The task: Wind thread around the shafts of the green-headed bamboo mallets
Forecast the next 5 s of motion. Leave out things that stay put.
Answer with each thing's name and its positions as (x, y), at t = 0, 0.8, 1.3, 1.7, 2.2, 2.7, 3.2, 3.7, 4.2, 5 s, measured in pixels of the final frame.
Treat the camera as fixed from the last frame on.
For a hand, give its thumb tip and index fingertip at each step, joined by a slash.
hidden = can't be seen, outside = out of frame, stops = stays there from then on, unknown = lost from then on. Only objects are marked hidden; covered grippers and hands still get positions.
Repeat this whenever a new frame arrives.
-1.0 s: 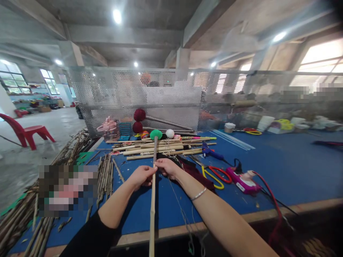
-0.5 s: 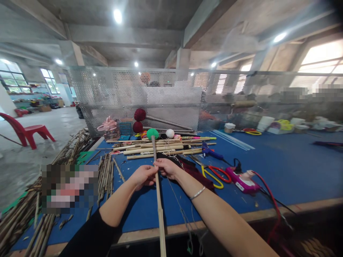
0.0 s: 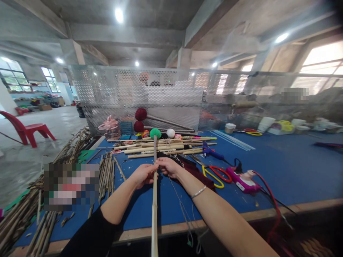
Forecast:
thin grey thread: (181, 204) (181, 199) (181, 200) (182, 201) (182, 202) (181, 202) (179, 197) (178, 195) (178, 195) (176, 193)
left hand: (159, 166)/(157, 171) (161, 168)/(160, 170) (160, 166)/(159, 169) (159, 166)/(161, 167) (160, 166)/(162, 169) (161, 167)/(158, 170) (155, 153)/(153, 157) (161, 166)/(154, 171) (160, 162)/(159, 167) (160, 165)/(157, 172)

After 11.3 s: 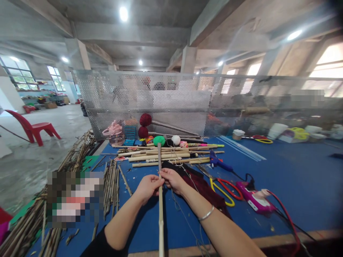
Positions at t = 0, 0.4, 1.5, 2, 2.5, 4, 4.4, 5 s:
green-headed bamboo mallet: (161, 187) (160, 186) (152, 184) stops
thin grey thread: (180, 208) (181, 209) (185, 206) (182, 200) (179, 194) hidden hidden (172, 205)
left hand: (165, 179)/(161, 182) (163, 178)/(163, 181) (154, 174)/(156, 178) stops
right hand: (160, 171)/(161, 174) (161, 175)/(159, 174) (162, 183)/(162, 176) unknown

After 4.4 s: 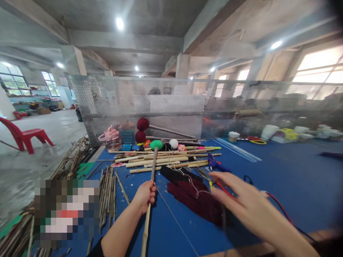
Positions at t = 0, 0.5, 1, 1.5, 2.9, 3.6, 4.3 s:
thin grey thread: hidden (172, 213) (172, 211) (172, 211) (172, 212) (182, 215) (184, 221)

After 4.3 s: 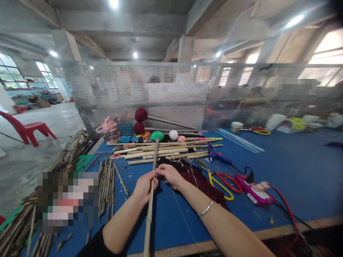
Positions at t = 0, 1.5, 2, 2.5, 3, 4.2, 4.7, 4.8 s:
green-headed bamboo mallet: (153, 181) (160, 185) stops
thin grey thread: (181, 211) (186, 215) (186, 214) (184, 213) (184, 212) (184, 207) (187, 210) (188, 211)
left hand: (156, 171)/(157, 173) (164, 178)/(162, 181) (164, 178)/(163, 182) (165, 178)/(161, 182) (164, 175)/(162, 180) (164, 175)/(164, 178) (164, 175)/(162, 179) (164, 176)/(160, 180)

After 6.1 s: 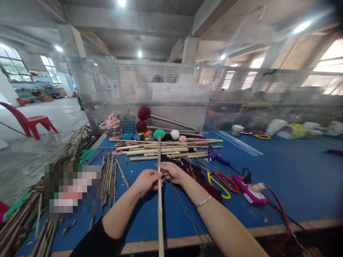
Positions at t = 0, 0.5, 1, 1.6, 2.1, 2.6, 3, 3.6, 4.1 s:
thin grey thread: (185, 208) (185, 207) (185, 207) (184, 205) (182, 202) (183, 206) (183, 207) (184, 207) (182, 205)
left hand: (164, 173)/(161, 178) (164, 172)/(163, 176) (165, 173)/(165, 177) (165, 174)/(163, 177) (156, 164)/(154, 170) (162, 171)/(156, 174) (165, 172)/(162, 176) stops

